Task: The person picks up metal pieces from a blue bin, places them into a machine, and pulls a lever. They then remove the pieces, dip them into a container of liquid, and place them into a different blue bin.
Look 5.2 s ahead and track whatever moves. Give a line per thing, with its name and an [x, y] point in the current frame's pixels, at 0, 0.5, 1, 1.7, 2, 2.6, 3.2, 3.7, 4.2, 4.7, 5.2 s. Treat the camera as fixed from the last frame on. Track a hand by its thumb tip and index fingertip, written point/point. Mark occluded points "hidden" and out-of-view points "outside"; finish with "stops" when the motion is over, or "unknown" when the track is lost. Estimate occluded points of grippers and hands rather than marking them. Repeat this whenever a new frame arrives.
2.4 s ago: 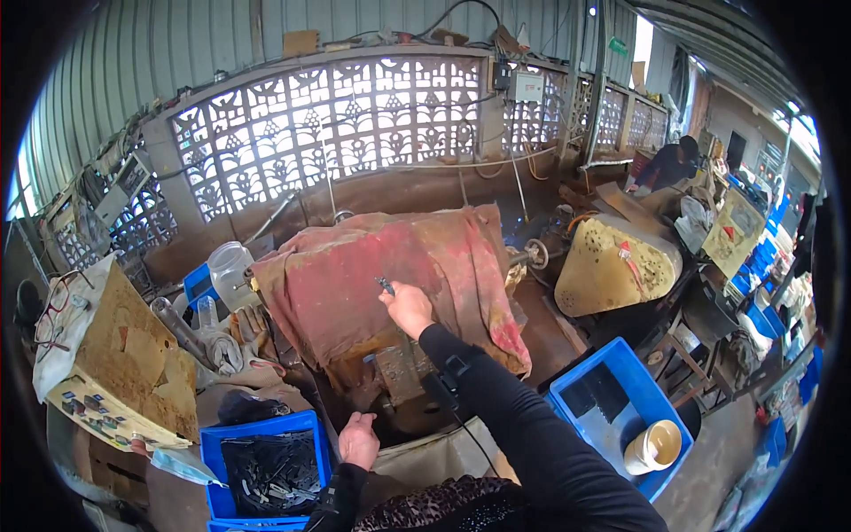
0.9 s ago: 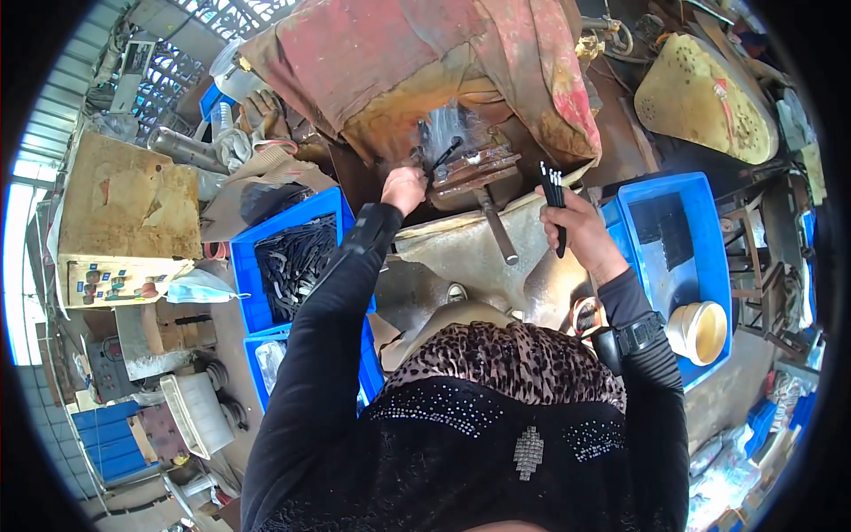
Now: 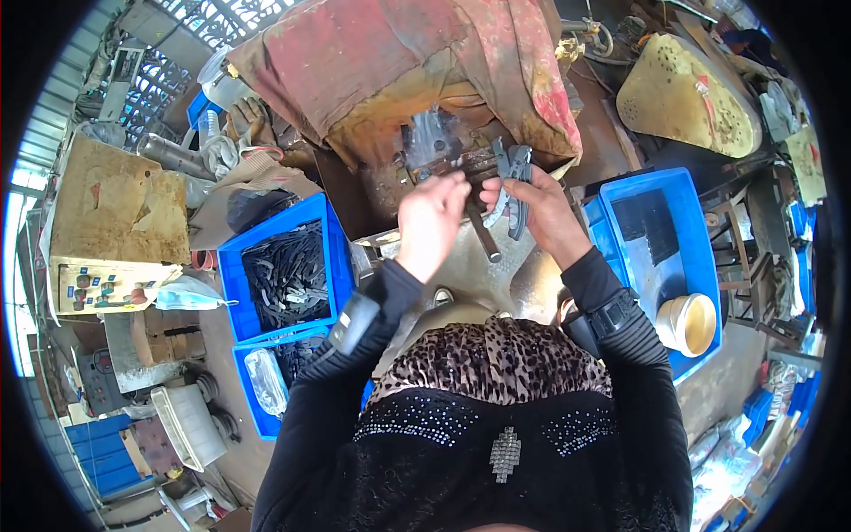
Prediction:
metal lever handle with hinged clamp plate: [481, 231] [481, 231] [481, 231] [479, 226] [478, 227] [475, 218] [424, 105] [431, 104] [411, 75] stops
bundle of black metal strips: [519, 190] [529, 193] [506, 189] [503, 258] [498, 262] [499, 261] [394, 40] [404, 37] [509, 141] [580, 180] [593, 203]
flat black metal strip: [499, 186] [519, 203] [496, 183] hidden hidden hidden hidden hidden hidden hidden hidden
flat black metal strip: hidden [479, 186] [472, 150] [433, 165] [437, 162] [440, 160] hidden hidden hidden hidden hidden
left hand: [468, 189]/[464, 173] [446, 167]/[449, 164] [479, 172]/[484, 170] [413, 175]/[422, 166] [408, 176]/[426, 163] [400, 179]/[418, 166] [387, 197]/[393, 185] [394, 203]/[400, 190] [448, 158]/[455, 148] [560, 160]/[568, 160] [586, 187]/[596, 184]
right hand: [508, 179]/[500, 173] [518, 182]/[511, 174] [502, 178]/[495, 179] [494, 274]/[484, 249] [490, 272]/[485, 252] [486, 266]/[485, 247] [384, 61]/[396, 58] [391, 55]/[402, 52] [502, 151]/[494, 132] [577, 191]/[564, 173] [589, 209]/[578, 205]

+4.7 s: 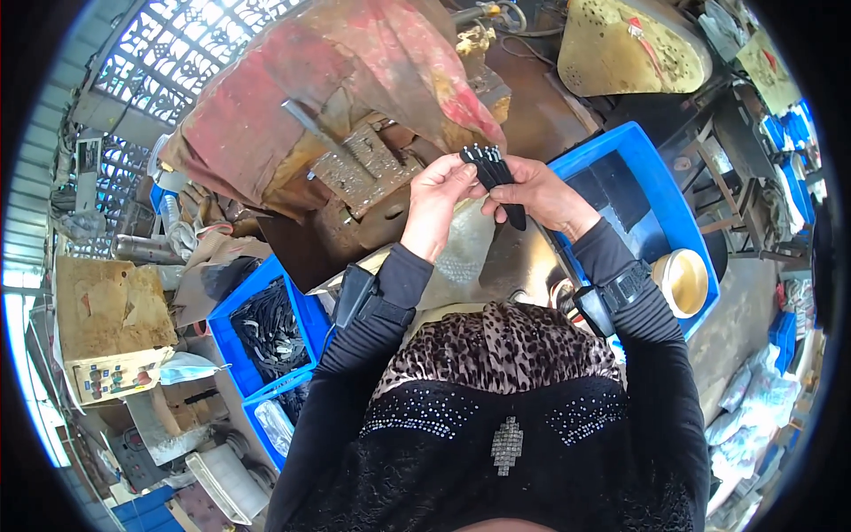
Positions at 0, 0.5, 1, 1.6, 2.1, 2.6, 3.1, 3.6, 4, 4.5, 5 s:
bundle of black metal strips: [496, 180] [554, 196] [604, 187] [660, 259] [714, 245] [714, 259] [665, 208] [655, 198] [644, 190] [644, 190] hidden
left hand: [468, 167]/[477, 164] [507, 184]/[520, 177] [541, 181]/[547, 174] [450, 151]/[451, 139] [445, 159]/[444, 147] [457, 163]/[458, 151] [458, 168]/[461, 158] [456, 170]/[461, 159] [455, 168]/[458, 158] [461, 170]/[467, 154] [353, 251]/[351, 232]
right hand: [494, 193]/[476, 178] [514, 207]/[502, 206] [568, 223]/[563, 230] [623, 278]/[623, 282] [676, 283]/[675, 293] [688, 295]/[681, 299] [638, 230]/[639, 237] [628, 224]/[636, 235] [614, 239]/[639, 234] [623, 227]/[640, 226] [431, 55]/[437, 43]

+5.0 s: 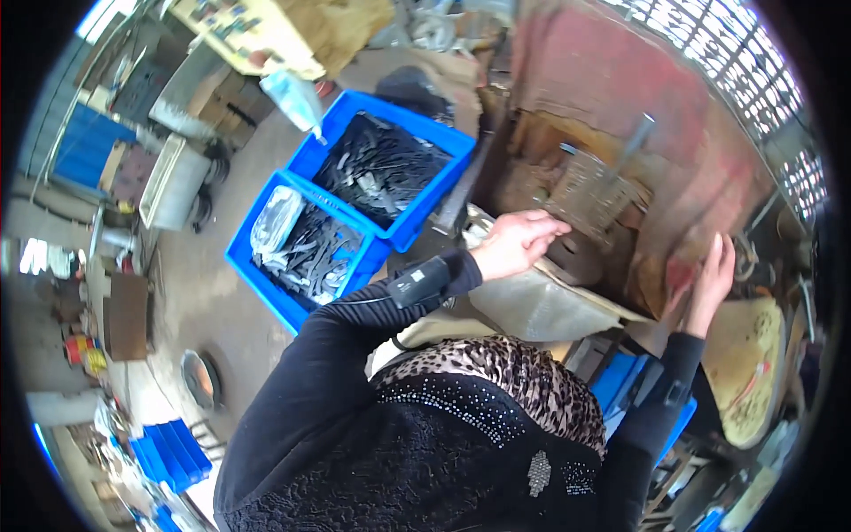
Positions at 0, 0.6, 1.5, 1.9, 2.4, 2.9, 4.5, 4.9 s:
metal lever handle with hinged clamp plate: [630, 146] [638, 172] [642, 181] [644, 176] [646, 178] [628, 171] [564, 290] [561, 298]
flat black metal strip: hidden hidden hidden hidden hidden hidden [565, 219] [584, 231]
flat black metal strip: hidden hidden hidden hidden [367, 166] [399, 143] hidden hidden
left hand: [547, 241]/[564, 232] [341, 186]/[337, 187] [368, 184]/[372, 181] [368, 184]/[370, 184] [363, 176]/[364, 173] [390, 153]/[398, 149] [536, 207]/[533, 206] [564, 213]/[557, 210]
right hand: [718, 239]/[723, 234] [667, 130]/[685, 153] [673, 138]/[692, 162] [670, 136]/[689, 159] [672, 138]/[691, 162] [650, 124]/[669, 145] [541, 319]/[556, 309] [598, 265]/[610, 257]

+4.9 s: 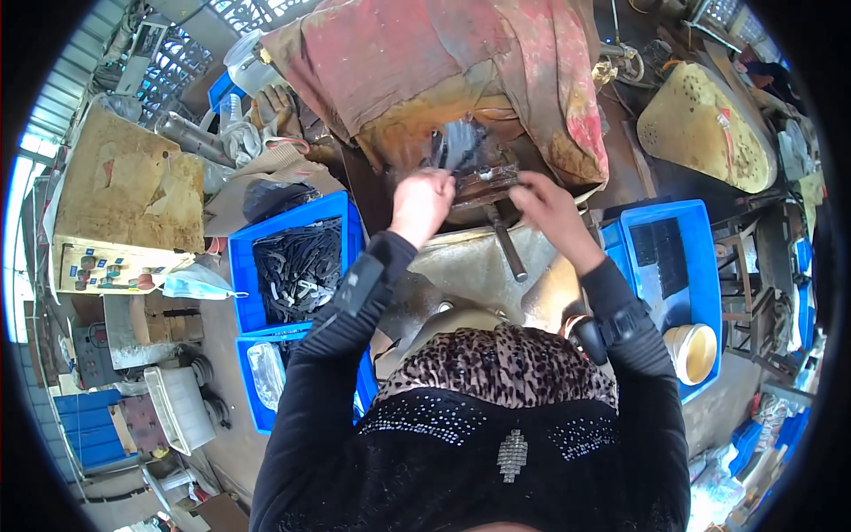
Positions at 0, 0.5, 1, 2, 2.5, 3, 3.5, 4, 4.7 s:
metal lever handle with hinged clamp plate: [507, 247] [504, 238] [504, 241] [487, 147] [462, 96] [454, 89] stops
flat black metal strip: [479, 180] [521, 248] [515, 277] [474, 104] [450, 37] [456, 46] [518, 148] [519, 151] [523, 154]
flat black metal strip: hidden [448, 156] [466, 174] hidden hidden hidden hidden hidden hidden
left hand: [449, 183]/[444, 186] [429, 175]/[442, 152] [441, 186]/[462, 175] [406, 205]/[407, 180] [364, 183]/[378, 164] [357, 183]/[365, 166] [300, 245]/[312, 247] [310, 296]/[308, 286] [325, 278]/[326, 274]
right hand: [508, 198]/[516, 179] [507, 258]/[507, 239] [510, 288]/[511, 269] [489, 161]/[493, 141] [445, 51]/[452, 44] [456, 53]/[462, 41] [518, 159]/[523, 158] [520, 163]/[522, 156] [523, 164]/[525, 157]

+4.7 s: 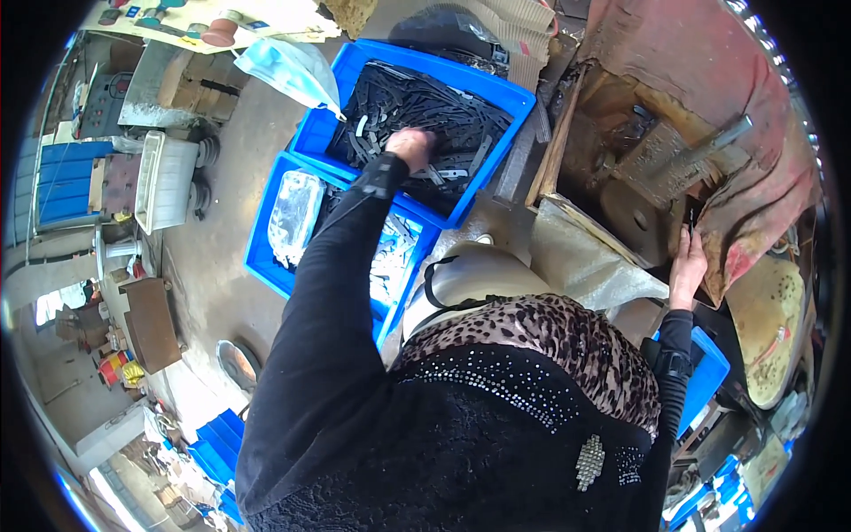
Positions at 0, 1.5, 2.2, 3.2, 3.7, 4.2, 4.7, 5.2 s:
flat black metal strip: [690, 222] [692, 219] [690, 228] [689, 224] [688, 223] [687, 222] [695, 221] [708, 170]
few flat black metal strips: hidden hidden hidden hidden hidden [432, 154] [431, 103] [504, 120]
left hand: [424, 148]/[426, 144] [441, 125]/[436, 125] [479, 154]/[474, 147] [423, 160]/[420, 152] [427, 119]/[422, 118] [442, 155]/[419, 154] [433, 113]/[434, 113] [499, 101]/[510, 103]

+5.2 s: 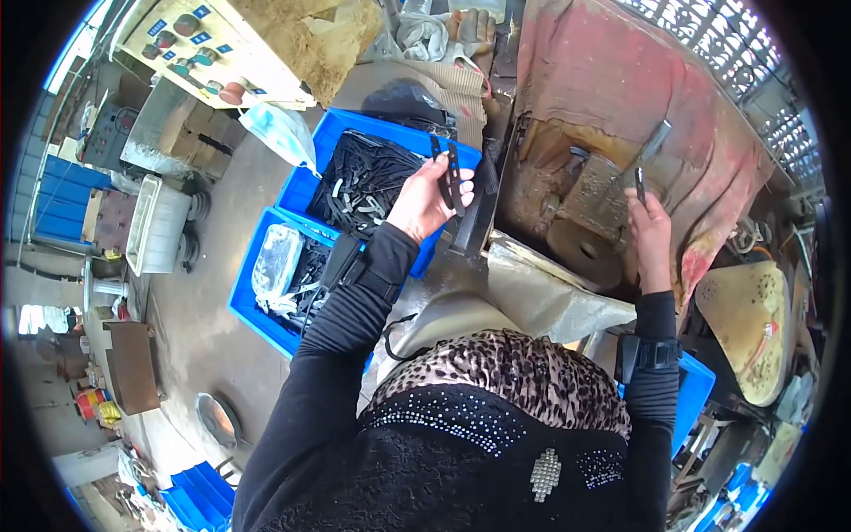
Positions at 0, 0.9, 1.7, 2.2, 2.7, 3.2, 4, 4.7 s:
metal lever handle with hinged clamp plate: [648, 150] [638, 166] [636, 175] [635, 171] [632, 165] [640, 180] [596, 305] [594, 312]
flat black metal strip: [640, 185] [653, 113] [653, 115] [654, 114] [654, 104] [668, 136] [583, 344] [649, 260]
flat black metal strip: hidden hidden hidden hidden hidden hidden [576, 215] [619, 242]
few flat black metal strips: [448, 173] [508, 200] [532, 197] [522, 187] [516, 158] [511, 157] [560, 192] hidden
left hand: [443, 157]/[453, 159] [512, 216]/[520, 177] [531, 201]/[548, 195] [525, 194]/[543, 195] [504, 186]/[519, 175] [493, 184]/[515, 178] [550, 212]/[545, 209] [611, 254]/[601, 250]
right hand: [632, 197]/[626, 194] [650, 120]/[657, 121] [649, 122]/[654, 127] [652, 118]/[656, 124] [652, 113]/[654, 116] [659, 139]/[660, 141] [576, 345]/[582, 334] [647, 247]/[644, 239]

